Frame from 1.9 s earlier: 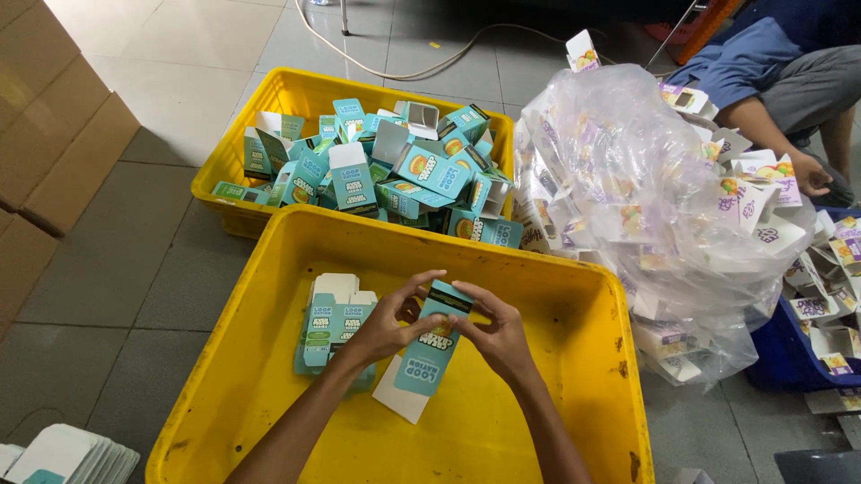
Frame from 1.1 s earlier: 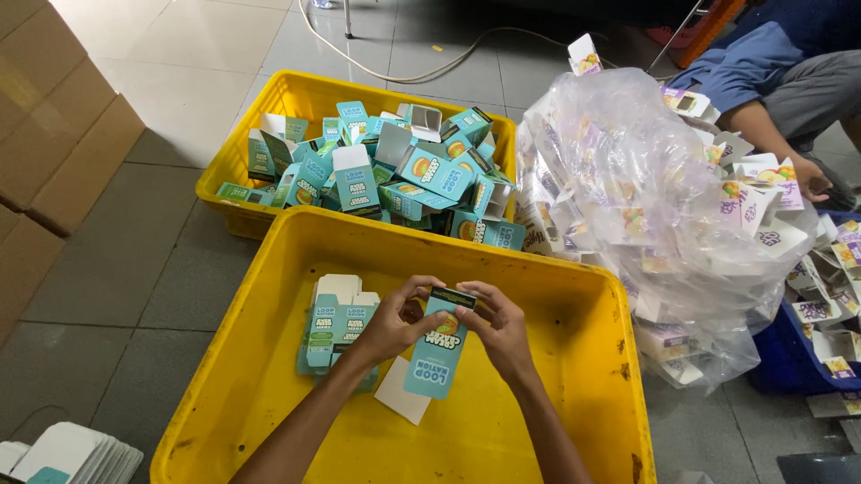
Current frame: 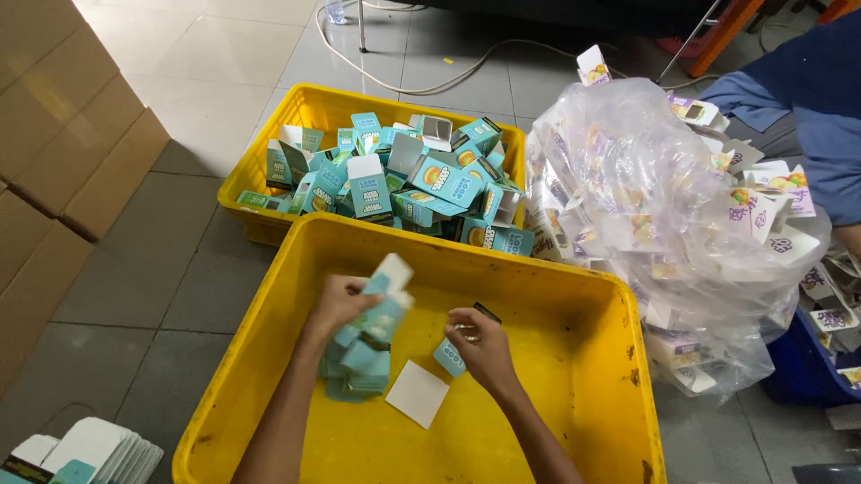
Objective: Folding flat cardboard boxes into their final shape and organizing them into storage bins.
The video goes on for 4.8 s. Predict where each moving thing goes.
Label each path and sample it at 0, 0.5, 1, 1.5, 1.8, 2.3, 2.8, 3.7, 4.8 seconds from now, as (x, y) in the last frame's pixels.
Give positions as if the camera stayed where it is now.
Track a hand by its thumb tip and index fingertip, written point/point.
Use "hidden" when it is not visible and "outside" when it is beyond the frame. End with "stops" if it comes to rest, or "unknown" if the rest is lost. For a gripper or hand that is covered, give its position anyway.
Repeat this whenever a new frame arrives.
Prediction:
teal cracker box: (375, 316) (437, 326) (456, 291) (465, 315) (465, 316) (468, 320) (474, 316) (461, 328) (457, 339)
stack of flat teal cartons: (355, 366) (355, 366) (355, 366) (355, 366) (380, 333) (392, 332) (349, 337) (370, 340) (348, 343)
left hand: (378, 302)/(372, 300) (440, 316)/(447, 324) (445, 323)/(435, 318) (395, 291)/(348, 278) (383, 324)/(317, 320) (378, 335)/(330, 323) (363, 329)/(366, 330) (385, 355)/(340, 314) (364, 362)/(357, 291)
right hand: (447, 332)/(450, 315) (446, 324)/(445, 293) (462, 312)/(465, 321) (475, 313)/(484, 311) (474, 316)/(484, 314) (476, 316)/(482, 313) (484, 312)/(489, 311) (466, 325)/(474, 325) (463, 337)/(469, 333)

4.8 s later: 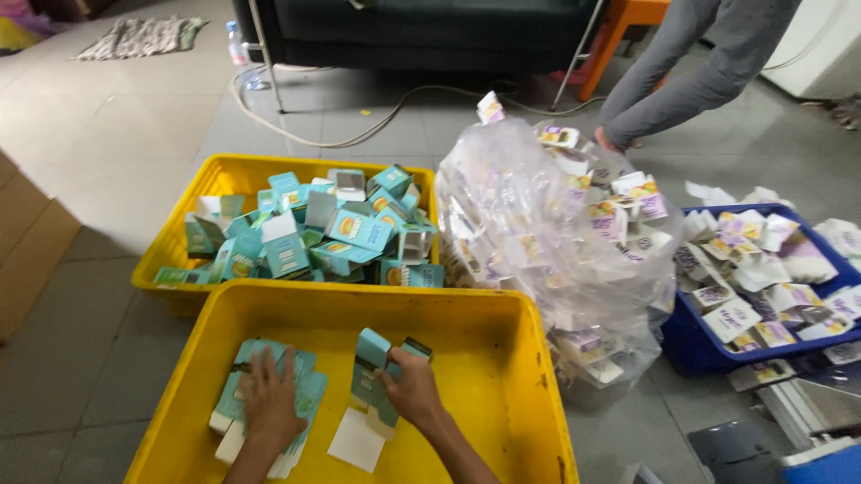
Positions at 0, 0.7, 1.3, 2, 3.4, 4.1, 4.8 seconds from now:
stack of flat teal cartons: (269, 403) (258, 388) stops
left hand: (301, 418)/(284, 348) (287, 407)/(256, 349) (357, 364)/(376, 361) (391, 388)/(348, 334) (354, 352)/(357, 314) (350, 351)/(349, 321) (360, 354)/(360, 321)
right hand: (380, 375)/(386, 370) (370, 370)/(382, 360) (372, 359)/(388, 342) (373, 371)/(382, 375) (390, 346)/(388, 316) (394, 348)/(388, 330) (392, 340)/(385, 326)

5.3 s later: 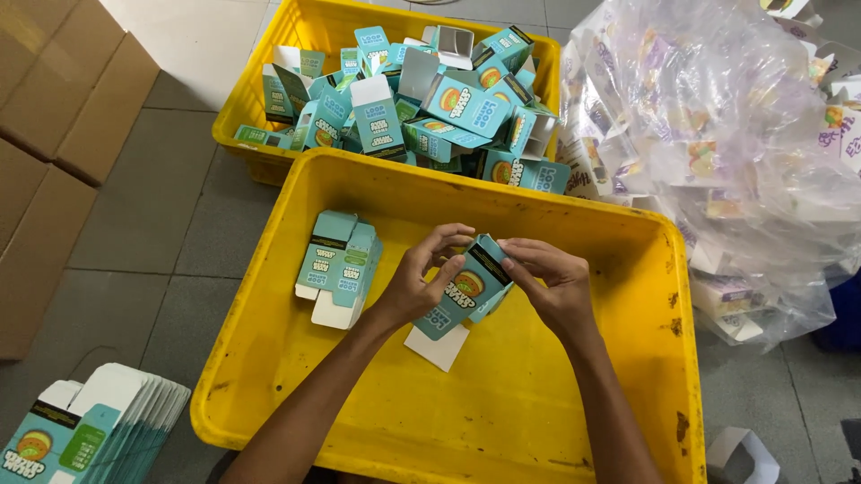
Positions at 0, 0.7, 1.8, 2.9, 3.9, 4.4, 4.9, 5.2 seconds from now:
teal cracker box: (461, 288) (461, 291) (471, 295) (466, 294) (476, 286) (485, 297) (596, 309) (596, 309)
left hand: (461, 259)/(472, 226) (457, 266)/(476, 240) (464, 264)/(476, 229) (474, 260)/(469, 230) (472, 268)/(472, 233) (467, 265)/(468, 230) (378, 277)/(325, 244) (372, 273)/(325, 245)
right hand: (506, 264)/(503, 244) (499, 268)/(495, 249) (484, 270)/(483, 239) (491, 262)/(493, 237) (486, 268)/(495, 227) (490, 272)/(498, 234) (519, 272)/(542, 240) (492, 280)/(511, 246)

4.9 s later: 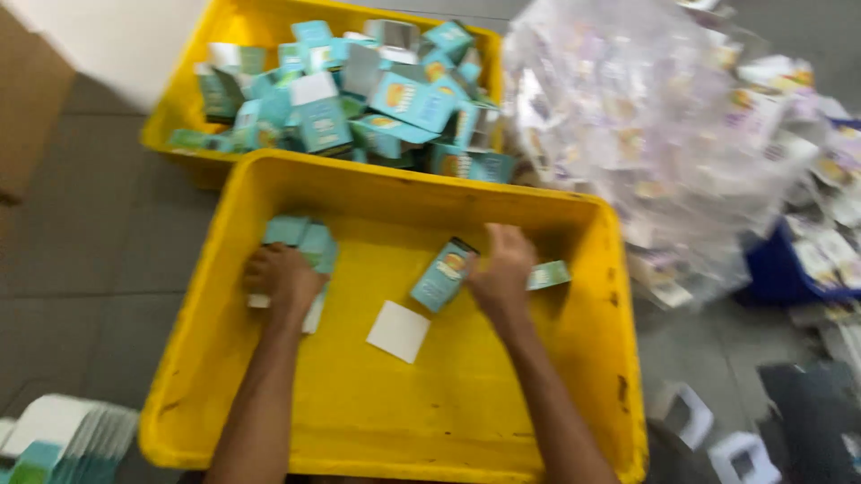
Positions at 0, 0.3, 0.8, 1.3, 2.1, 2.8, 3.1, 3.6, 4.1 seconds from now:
teal cracker box: hidden hidden (276, 218) (382, 238) (408, 278) (432, 265) (433, 272) (435, 286) (428, 291)
left hand: (331, 278)/(271, 249) (324, 274)/(272, 250) (262, 244)/(258, 232) (370, 225)/(352, 222) (432, 287)/(436, 266) (434, 268)/(401, 203) (431, 269)/(410, 204) (429, 272)/(434, 234) (424, 265)/(411, 225)
right hand: (470, 260)/(489, 226) (444, 270)/(460, 234) (441, 273)/(449, 245) (414, 265)/(426, 229) (424, 275)/(413, 241) (432, 259)/(456, 219) (439, 263)/(445, 231) (445, 265)/(451, 236) (452, 256)/(449, 233)

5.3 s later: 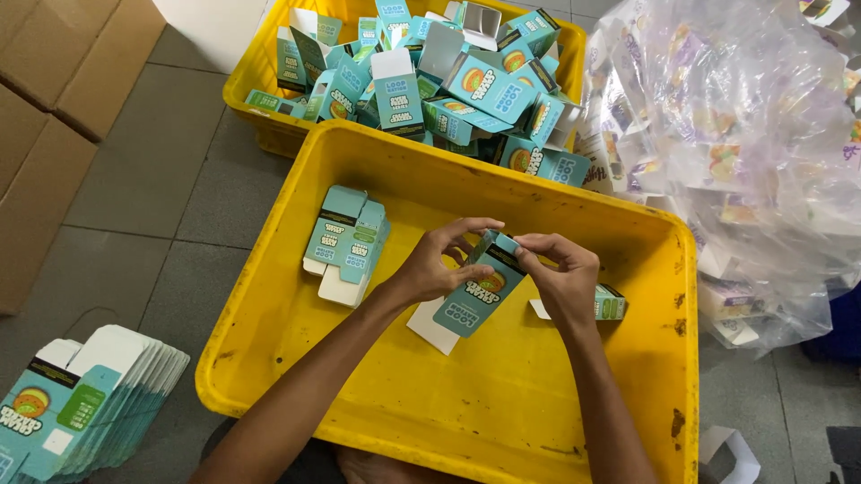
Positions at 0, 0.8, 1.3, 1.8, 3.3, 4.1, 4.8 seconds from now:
teal cracker box: (480, 282) (485, 291) (534, 278) (562, 256) stops
teal cracker box: hidden hidden hidden (352, 233) (487, 283) (475, 283) (468, 283)
left hand: (494, 271)/(499, 221) (487, 257)/(490, 224) (443, 210)/(435, 183) (367, 258)/(335, 221) (479, 267)/(495, 223) (475, 263)/(478, 218) (477, 269)/(485, 223)
right hand: (518, 251)/(518, 239) (504, 255)/(505, 231) (557, 238)/(565, 214) (518, 248)/(532, 214) (505, 260)/(511, 245) (510, 258)/(511, 238) (518, 254)/(517, 242)

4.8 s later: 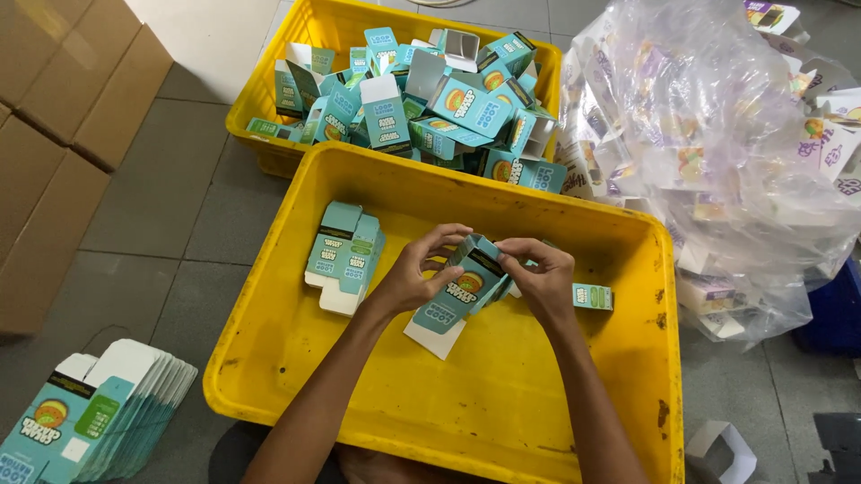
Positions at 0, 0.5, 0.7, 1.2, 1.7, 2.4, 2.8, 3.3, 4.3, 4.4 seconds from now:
teal cracker box: (459, 286) (444, 286) (441, 288) (443, 284) (454, 280) (458, 283) (514, 267) stops
teal cracker box: hidden hidden hidden hidden hidden hidden hidden (351, 238) (468, 272) (469, 272)
left hand: (462, 270)/(468, 227) (448, 263)/(465, 230) (444, 264)/(465, 234) (470, 295)/(469, 234) (476, 299)/(460, 223) (479, 295)/(465, 241) (423, 235)/(391, 208) (379, 262)/(330, 239) (464, 260)/(449, 210) (464, 260)/(453, 210)
right hand: (501, 256)/(499, 245) (488, 264)/(486, 253) (486, 266)/(484, 254) (481, 267)/(482, 254) (472, 276)/(476, 248) (474, 268)/(477, 250) (539, 241)/(574, 208) (471, 275)/(481, 237) (473, 259)/(495, 223) (476, 259)/(493, 225)

